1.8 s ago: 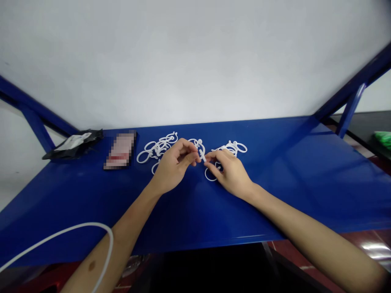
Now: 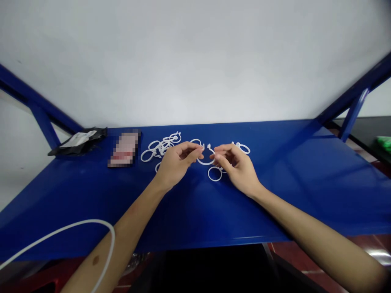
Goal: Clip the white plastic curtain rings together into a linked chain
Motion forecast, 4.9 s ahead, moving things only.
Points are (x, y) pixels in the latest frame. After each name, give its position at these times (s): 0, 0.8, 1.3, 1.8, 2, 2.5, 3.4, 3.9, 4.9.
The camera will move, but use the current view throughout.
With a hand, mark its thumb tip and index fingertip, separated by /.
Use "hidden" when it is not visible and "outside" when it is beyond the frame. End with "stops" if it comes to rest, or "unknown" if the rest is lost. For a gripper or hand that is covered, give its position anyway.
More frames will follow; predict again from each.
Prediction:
white plastic curtain ring: (206, 156) (210, 163) (227, 156) hidden hidden hidden hidden hidden hidden
white plastic curtain ring: hidden hidden (190, 158) (208, 158) (210, 159) (211, 164) (226, 155) hidden hidden
white plastic curtain ring: (195, 144) (195, 144) (195, 144) (195, 144) (195, 144) (195, 144) (195, 145) (206, 151) (212, 170)
left hand: (203, 149)/(203, 151) (208, 158)/(209, 159) (187, 154)/(187, 156) (203, 154)/(202, 154) (206, 154)/(206, 154) (211, 160)/(209, 160) (191, 152)/(196, 144) (203, 150)/(203, 153) (209, 163)/(207, 160)
right hand: (215, 156)/(214, 151) (213, 159)/(213, 161) (225, 148)/(222, 143) (213, 158)/(211, 156) (216, 155)/(215, 153) (214, 161)/(216, 163) (222, 149)/(219, 150) (216, 155)/(212, 145) (213, 166)/(210, 168)

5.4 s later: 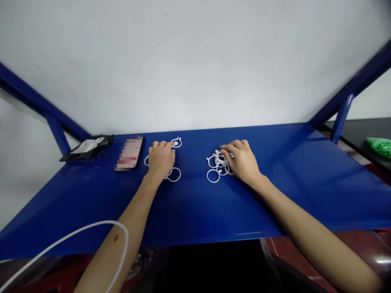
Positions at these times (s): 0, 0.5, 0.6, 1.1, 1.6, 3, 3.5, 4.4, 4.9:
white plastic curtain ring: hidden (200, 154) (202, 157) (208, 160) (200, 162) (210, 165) (211, 164) (202, 165) (202, 165)
white plastic curtain ring: hidden hidden hidden hidden hidden (184, 157) (189, 156) (200, 153) (209, 166)
left hand: (173, 149)/(175, 145) (205, 161)/(205, 158) (209, 165)/(209, 162) (209, 167)/(211, 158) (192, 157)/(197, 154) (207, 161)/(208, 161) (203, 160)/(206, 160) (197, 151)/(196, 156) (208, 160)/(204, 164)
right hand: (222, 150)/(220, 147) (213, 158)/(210, 156) (211, 159)/(209, 158) (214, 159)/(213, 157) (213, 161)/(209, 159) (213, 160)/(212, 163) (212, 161)/(210, 163) (215, 156)/(213, 150) (213, 162)/(210, 161)

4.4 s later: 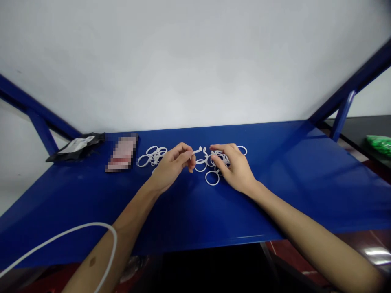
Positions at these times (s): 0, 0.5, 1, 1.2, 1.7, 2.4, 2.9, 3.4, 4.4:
white plastic curtain ring: (197, 152) (206, 167) (208, 174) (207, 174) (221, 157) hidden hidden hidden hidden
white plastic curtain ring: hidden hidden hidden hidden hidden (199, 156) (203, 160) (204, 164) (220, 157)
left hand: (193, 151)/(192, 155) (205, 160)/(201, 164) (204, 165)/(199, 167) (204, 164)/(199, 167) (167, 152)/(168, 150) (192, 151)/(193, 149) (198, 152)/(198, 158) (203, 160)/(201, 159) (180, 159)/(180, 160)
right hand: (213, 156)/(210, 149) (210, 162)/(207, 161) (209, 168)/(205, 171) (208, 169)/(203, 171) (221, 150)/(217, 147) (208, 165)/(202, 154) (210, 162)/(206, 160) (208, 162)/(209, 166) (218, 152)/(217, 147)

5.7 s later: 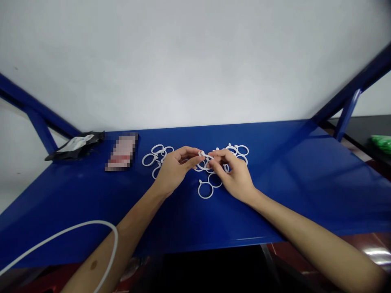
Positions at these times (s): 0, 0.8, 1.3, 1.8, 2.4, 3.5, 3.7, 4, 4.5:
white plastic curtain ring: (205, 160) (207, 165) (221, 157) hidden hidden hidden hidden hidden hidden
white plastic curtain ring: (157, 150) (157, 150) (168, 147) (179, 145) (205, 163) (210, 162) (223, 156) hidden hidden
left hand: (205, 157)/(202, 155) (205, 162)/(204, 161) (161, 151)/(163, 148) (179, 146)/(181, 140) (203, 161)/(205, 155) (198, 152)/(203, 153) (164, 150)/(172, 150) (154, 158)/(165, 158) (168, 149)/(168, 151)
right hand: (211, 161)/(209, 157) (211, 162)/(208, 165) (221, 149)/(218, 146) (218, 153)/(215, 146) (211, 162)/(208, 160) (215, 158)/(212, 160) (222, 149)/(220, 150) (225, 147)/(222, 145) (218, 153)/(215, 150)

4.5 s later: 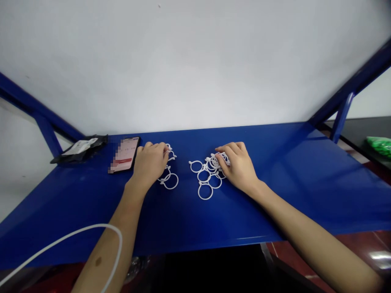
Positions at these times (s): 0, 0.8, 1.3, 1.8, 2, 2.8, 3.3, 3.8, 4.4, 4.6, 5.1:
white plastic curtain ring: (167, 149) (206, 167) (209, 169) (223, 160) (222, 161) hidden hidden hidden hidden hidden hidden
white plastic curtain ring: (169, 155) (169, 155) (169, 155) (182, 161) (188, 164) (210, 173) (210, 174) (206, 175) (223, 157) hidden hidden
white plastic curtain ring: hidden (163, 173) (163, 173) (163, 173) (163, 173) (163, 173) (163, 173) (163, 173) (163, 173) (167, 171) (179, 153)
left hand: (169, 152)/(169, 153) (206, 164)/(204, 164) (207, 166)/(209, 166) (176, 156)/(177, 148) (176, 157)/(178, 156) (208, 164)/(209, 161) (208, 164)/(207, 164) (205, 165)/(204, 164) (164, 163)/(170, 164) (166, 165)/(170, 164) (174, 149)/(178, 145)
right hand: (218, 155)/(214, 152) (211, 164)/(208, 167) (214, 165)/(210, 169) (222, 151)/(219, 150) (222, 151)/(217, 147) (212, 166)/(210, 168) (210, 167)/(208, 170) (209, 172)/(204, 171) (223, 150)/(219, 144) (219, 154)/(215, 147) (211, 162)/(208, 156)

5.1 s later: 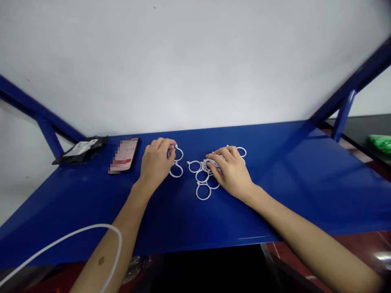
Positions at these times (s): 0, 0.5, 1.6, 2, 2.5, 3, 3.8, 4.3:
white plastic curtain ring: (177, 154) (195, 163) (203, 167) (214, 162) hidden hidden hidden hidden
white plastic curtain ring: (176, 171) (176, 171) (176, 171) (176, 171) (185, 163) (201, 166) (202, 168) (218, 160)
left hand: (173, 149)/(176, 145) (192, 156)/(195, 153) (205, 164)/(204, 166) (179, 158)/(187, 155) (185, 158)/(185, 160) (203, 162)/(198, 166) (198, 161)/(193, 163) (169, 160)/(174, 156)
right hand: (209, 162)/(206, 156) (204, 168)/(203, 160) (211, 166)/(208, 169) (214, 155)/(212, 155) (210, 160)/(207, 154) (209, 162)/(207, 160) (209, 165)/(207, 165) (217, 153)/(217, 149)

